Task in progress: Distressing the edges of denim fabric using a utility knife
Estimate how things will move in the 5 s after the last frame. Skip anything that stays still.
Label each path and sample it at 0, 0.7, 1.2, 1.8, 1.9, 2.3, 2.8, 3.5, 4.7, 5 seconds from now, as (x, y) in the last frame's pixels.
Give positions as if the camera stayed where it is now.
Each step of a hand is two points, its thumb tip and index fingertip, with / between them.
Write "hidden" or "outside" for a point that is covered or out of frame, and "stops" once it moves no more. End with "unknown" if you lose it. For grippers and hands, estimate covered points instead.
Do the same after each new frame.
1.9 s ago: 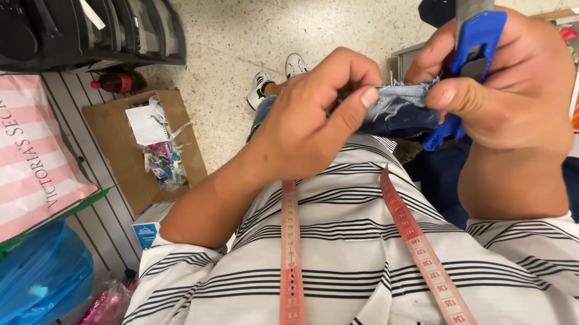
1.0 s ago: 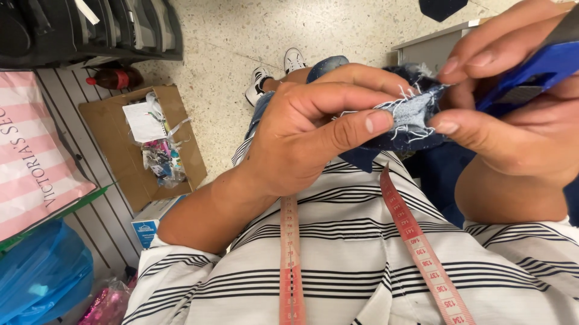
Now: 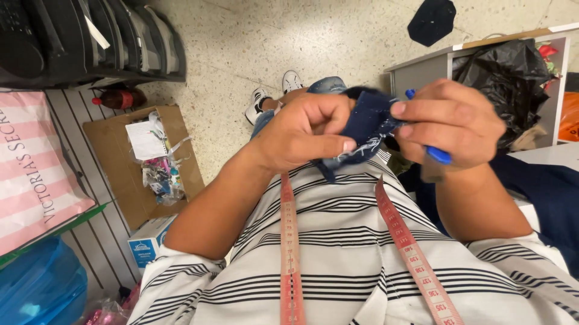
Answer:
dark blue denim hem strip: (367, 122) (358, 79) outside outside outside outside outside outside (431, 17) (425, 39)
blue utility knife: (436, 152) (418, 114) (427, 7) outside outside outside outside outside outside (506, 36)
left hand: (354, 141)/(330, 131) (360, 133)/(354, 109) (349, 26)/(364, 6) outside outside outside outside (322, 11)/(318, 14) (426, 53)/(428, 30) (429, 77)/(443, 67)
right hand: (400, 132)/(403, 130) (380, 91)/(386, 97) outside outside outside outside outside outside (475, 27)/outside (457, 45)/outside

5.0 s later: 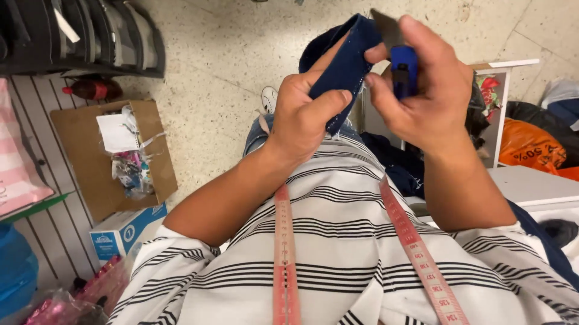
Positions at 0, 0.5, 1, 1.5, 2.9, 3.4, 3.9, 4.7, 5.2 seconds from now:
dark blue denim hem strip: (346, 63) (290, 75) (228, 73) (229, 73) (211, 79) (203, 71) (205, 67) (215, 75) (232, 85)
blue utility knife: (403, 68) (439, 96) (268, 42) (284, 39) hidden hidden (248, 99) (257, 79) (272, 90)
left hand: (349, 94)/(360, 87) (287, 102)/(292, 57) (236, 101)/(236, 65) (240, 102)/(241, 97) (222, 118)/(209, 124) (220, 116)/(225, 107) (222, 107)/(224, 78) (229, 118)/(237, 105) (222, 135)/(225, 113)
right hand: (374, 71)/(409, 25) (485, 50)/(453, 76) (280, 62)/(263, 32) (292, 59)/(282, 25) (286, 80)/(263, 54) (254, 96)/(224, 71) (259, 93)/(236, 67) (250, 84)/(235, 51) (257, 54)/(255, 39)

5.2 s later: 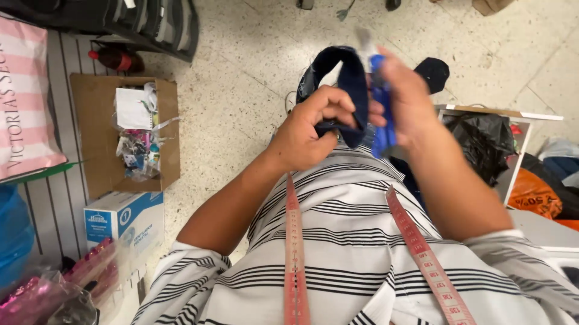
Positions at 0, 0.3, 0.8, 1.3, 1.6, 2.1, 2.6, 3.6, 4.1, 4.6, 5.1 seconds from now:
dark blue denim hem strip: (349, 86) (345, 80) (349, 137) (323, 115) (328, 102) (339, 83) (342, 75) (338, 77) (338, 80) (352, 97) (363, 103)
blue utility knife: (380, 97) (394, 70) (372, 119) (384, 98) (378, 110) (415, 48) (406, 52) (409, 37) (390, 53) hidden hidden
left hand: (327, 133)/(346, 112) (288, 126)/(304, 107) (345, 167)/(333, 163) (336, 130)/(322, 141) (341, 124)/(334, 129) (339, 110)/(345, 97) (343, 100)/(349, 95) (328, 114)/(333, 117) (344, 98)/(340, 103) (356, 120)/(350, 124) (367, 125)/(359, 128)
right hand: (388, 60)/(371, 44) (382, 55)/(371, 29) (371, 132)/(372, 126) (378, 90)/(370, 90) (371, 128)/(365, 94) (405, 86)/(409, 45) (402, 81)/(407, 41) (398, 49)/(410, 7) (393, 49)/(388, 15) (387, 110)/(379, 81) (398, 121)/(392, 93)

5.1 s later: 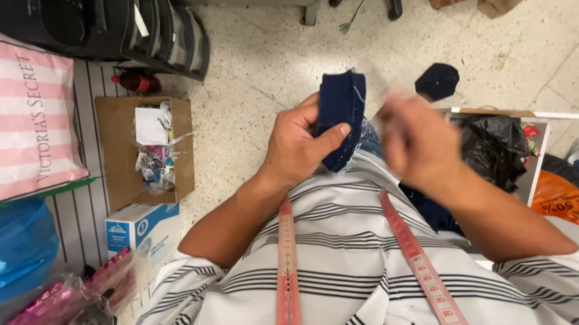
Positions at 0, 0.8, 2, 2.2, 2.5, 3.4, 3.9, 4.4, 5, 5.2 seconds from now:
dark blue denim hem strip: (341, 110) (345, 112) (328, 94) (326, 89) (330, 91) (347, 105) (350, 109) (343, 108) (320, 96) (327, 93)
blue utility knife: hidden (401, 76) (340, 99) (331, 102) (336, 105) (401, 82) (437, 78) (378, 101) (380, 86) (372, 52)
left hand: (346, 130)/(339, 134) (338, 140)/(347, 129) (325, 115)/(319, 130) (328, 115)/(320, 131) (331, 115)/(318, 130) (347, 130)/(341, 139) (346, 137)/(344, 144) (352, 125)/(361, 124) (331, 114)/(321, 125) (331, 122)/(325, 133)
right hand: (382, 125)/(372, 99) (394, 82)/(397, 49) (371, 98)/(363, 62) (364, 122)/(353, 87) (372, 117)/(361, 86) (372, 92)/(396, 57) (451, 34)/(433, 25) (372, 77)/(367, 56) (377, 106)/(374, 65) (376, 79)/(367, 46)

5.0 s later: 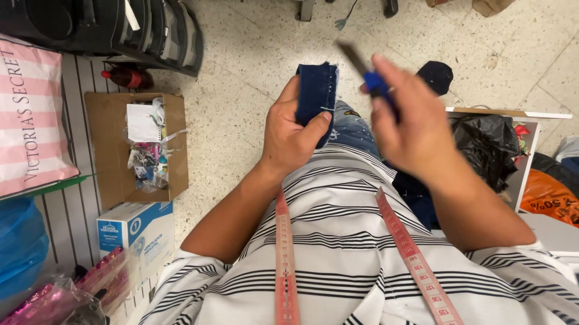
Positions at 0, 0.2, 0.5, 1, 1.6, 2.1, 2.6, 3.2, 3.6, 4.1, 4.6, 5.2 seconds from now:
dark blue denim hem strip: (317, 96) (323, 93) (322, 91) (325, 88) (315, 92) (327, 89) (353, 100) (348, 95) (345, 93) (349, 99) (338, 101) (332, 109)
blue utility knife: (376, 87) (369, 52) (382, 53) hidden hidden hidden (379, 77) (386, 51) (421, 57) hidden hidden hidden
left hand: (327, 114)/(317, 125) (327, 122)/(321, 133) (326, 120)/(320, 131) (328, 114)/(321, 121) (313, 122)/(321, 117) (325, 124)/(312, 129) (338, 141)/(349, 121) (350, 119)/(336, 139) (343, 113)/(337, 127) (352, 125)/(347, 128) (346, 134)/(337, 142) (334, 144)/(324, 152)
right hand: (374, 107)/(371, 65) (372, 79)/(364, 45) (386, 90)/(381, 52) (362, 114)/(354, 81) (354, 96)/(344, 65) (370, 118)/(354, 85) (361, 70)/(366, 39) (394, 89)/(383, 56) (411, 82)/(415, 46) (380, 125)/(372, 100) (375, 126)/(365, 93) (364, 124)/(358, 99)

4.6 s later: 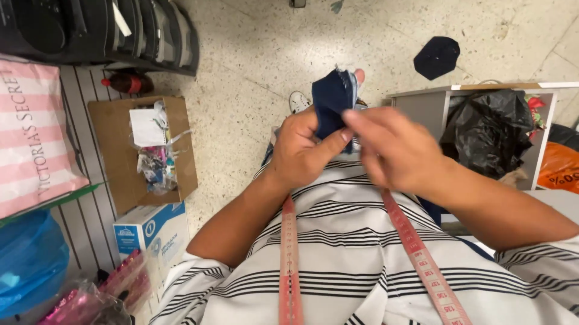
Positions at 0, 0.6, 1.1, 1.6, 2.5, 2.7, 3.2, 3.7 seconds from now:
dark blue denim hem strip: (334, 101) (329, 109) (336, 104) (339, 108) (351, 91) (324, 88) (311, 91) (313, 83)
blue utility knife: hidden hidden (407, 78) (470, 78) (401, 52) (375, 48) (393, 45) (378, 51)
left hand: (344, 135)/(335, 143) (333, 145)/(323, 154) (345, 144)/(327, 153) (347, 144)/(320, 149) (349, 126)/(345, 110) (335, 89)/(328, 109) (325, 102)/(342, 75) (326, 111)/(334, 87)
right hand: (374, 124)/(360, 92) (364, 121)/(356, 96) (388, 98)/(407, 46) (432, 101)/(449, 53) (362, 62)/(381, 18) (379, 73)/(367, 27) (380, 75)/(372, 32) (387, 75)/(382, 37)

